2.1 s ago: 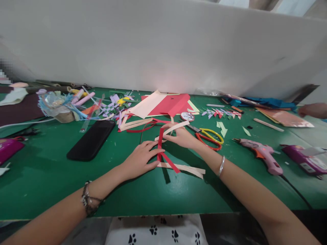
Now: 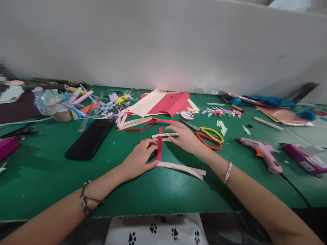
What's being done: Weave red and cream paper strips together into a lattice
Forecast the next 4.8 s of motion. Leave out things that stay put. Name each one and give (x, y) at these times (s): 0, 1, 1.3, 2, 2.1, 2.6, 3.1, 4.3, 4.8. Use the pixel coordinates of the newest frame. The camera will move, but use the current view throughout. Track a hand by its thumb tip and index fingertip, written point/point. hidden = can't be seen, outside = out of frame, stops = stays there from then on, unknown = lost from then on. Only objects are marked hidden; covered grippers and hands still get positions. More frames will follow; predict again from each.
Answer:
folded cream paper strip: (168, 136) (167, 140) (167, 141) (168, 140) (168, 142) stops
left hand: (158, 160)/(159, 153) (158, 159)/(157, 142) (159, 159)/(157, 143) (158, 159)/(152, 141) (158, 159)/(151, 140) unknown
right hand: (171, 136)/(165, 132) (165, 144)/(160, 143) (168, 142)/(167, 138) (166, 137)/(174, 148) (166, 139)/(174, 149) (165, 140)/(173, 143) (172, 148)/(168, 143) (174, 137)/(172, 142) (177, 144)/(173, 143)

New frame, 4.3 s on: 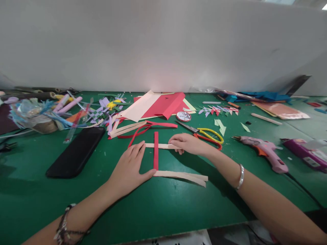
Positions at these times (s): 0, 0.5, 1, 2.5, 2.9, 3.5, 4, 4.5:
folded red paper strip: (156, 151) (157, 151) (156, 151) (154, 152) (153, 152) (155, 153) (155, 154) (163, 156)
folded cream paper strip: (165, 146) (166, 148) (166, 149) (170, 158) (170, 157) (169, 157) (170, 164) (172, 168)
left hand: (155, 168)/(148, 146) (156, 168)/(149, 146) (155, 168)/(148, 144) (157, 169)/(159, 151) (155, 169)/(161, 153) (159, 174)/(160, 152) (156, 174)/(161, 153) (157, 178)/(164, 159)
right hand: (171, 142)/(168, 147) (174, 150)/(170, 148) (175, 151)/(177, 155) (173, 158)/(170, 156) (173, 155)/(170, 157) (174, 159)/(168, 159) (174, 164)/(166, 166) (177, 168)/(168, 168)

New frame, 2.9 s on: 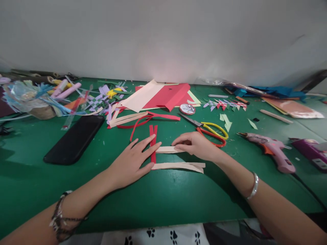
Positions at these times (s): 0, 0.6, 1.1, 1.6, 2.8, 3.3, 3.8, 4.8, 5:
folded red paper strip: (153, 144) (155, 145) (155, 146) (163, 148) (160, 145) (159, 145) (158, 145) (154, 150) (154, 150)
folded cream paper strip: (170, 150) (170, 150) (170, 157) (172, 161) (158, 166) (161, 164) (160, 163) (172, 163) (171, 163)
folded cream paper strip: (179, 165) (179, 165) (179, 165) (179, 172) (159, 170) (159, 171) (158, 171) (169, 176) (169, 177)
left hand: (154, 162)/(161, 145) (158, 166)/(161, 145) (155, 167)/(161, 146) (156, 170)/(164, 151) (157, 171)/(162, 154) (143, 190)/(160, 169) (139, 211)/(161, 172) (135, 224)/(156, 176) (134, 223)/(155, 177)
right hand: (174, 148)/(171, 150) (175, 152)/(169, 152) (174, 157)/(166, 159) (178, 162)/(168, 161) (163, 174)/(159, 166) (165, 174)/(160, 172) (164, 171)/(162, 172) (172, 177)/(177, 172) (173, 171)/(177, 172)

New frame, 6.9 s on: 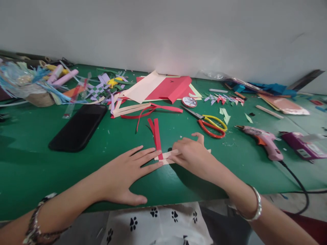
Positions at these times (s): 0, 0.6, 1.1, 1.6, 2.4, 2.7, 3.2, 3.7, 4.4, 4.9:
folded cream paper strip: (169, 154) (167, 156) (168, 156) (168, 156) (176, 155) (184, 152) (180, 153) (180, 152) (183, 155) (182, 156)
folded cream paper strip: (170, 161) (169, 162) (174, 161) (174, 161) (178, 160) (190, 158) (181, 161) stops
left hand: (143, 200)/(164, 164) (143, 198)/(164, 163) (141, 198)/(164, 164) (143, 200)/(164, 164) (148, 205)/(164, 165) (149, 204)/(162, 165) (148, 196)/(164, 165) (147, 192)/(165, 165) stops
right hand: (171, 154)/(177, 159) (167, 149)/(169, 155) (171, 150)/(169, 157) (173, 150)/(170, 157) (182, 149)/(178, 151) (168, 179)/(160, 157) (189, 167)/(184, 150) (189, 150)/(188, 152) (190, 149)/(197, 163) (192, 153)/(198, 163)

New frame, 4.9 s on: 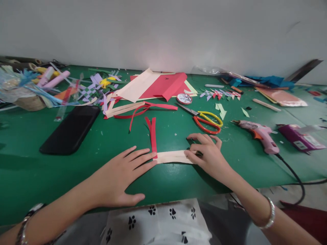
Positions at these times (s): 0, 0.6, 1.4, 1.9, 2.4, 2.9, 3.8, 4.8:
folded cream paper strip: (125, 108) (125, 108) (125, 108) (125, 108) (125, 108) (125, 108) (125, 108) (141, 74)
left hand: (140, 193)/(159, 164) (155, 200)/(157, 167) (153, 198)/(158, 165) (150, 195)/(157, 165) (149, 194)/(157, 165) (147, 191)/(159, 165) (154, 149)/(158, 151) (153, 147)/(158, 151)
right hand: (186, 150)/(193, 160) (196, 145)/(202, 156) (182, 181)/(182, 150) (163, 136)/(161, 122) (152, 118)/(149, 115) (142, 128)/(140, 121) (152, 98)/(150, 99) (143, 84)/(147, 83)

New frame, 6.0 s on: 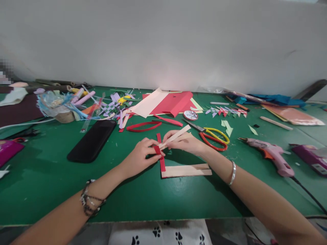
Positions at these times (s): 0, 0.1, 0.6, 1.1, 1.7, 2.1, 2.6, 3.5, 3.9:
folded red paper strip: (161, 154) (160, 155) (160, 155) (161, 155) (162, 158) (162, 157) (161, 156) (167, 155) (168, 154)
folded cream paper strip: (175, 137) (175, 138) (175, 141) (169, 137) (160, 150) (170, 138) (168, 137) (163, 136) (168, 141)
left hand: (161, 155)/(166, 158) (161, 155)/(166, 157) (161, 155)/(164, 158) (161, 155)/(164, 157) (161, 155)/(161, 158) (161, 154)/(162, 158) (162, 152)/(160, 159) (162, 154)/(165, 135) (163, 158)/(166, 136)
right hand: (166, 147)/(164, 144) (167, 146)/(165, 142) (182, 134)/(178, 132) (174, 130)/(169, 130) (161, 134)/(151, 133) (164, 146)/(163, 146) (160, 158)/(157, 153) (166, 143)/(167, 146) (168, 141)/(171, 146)

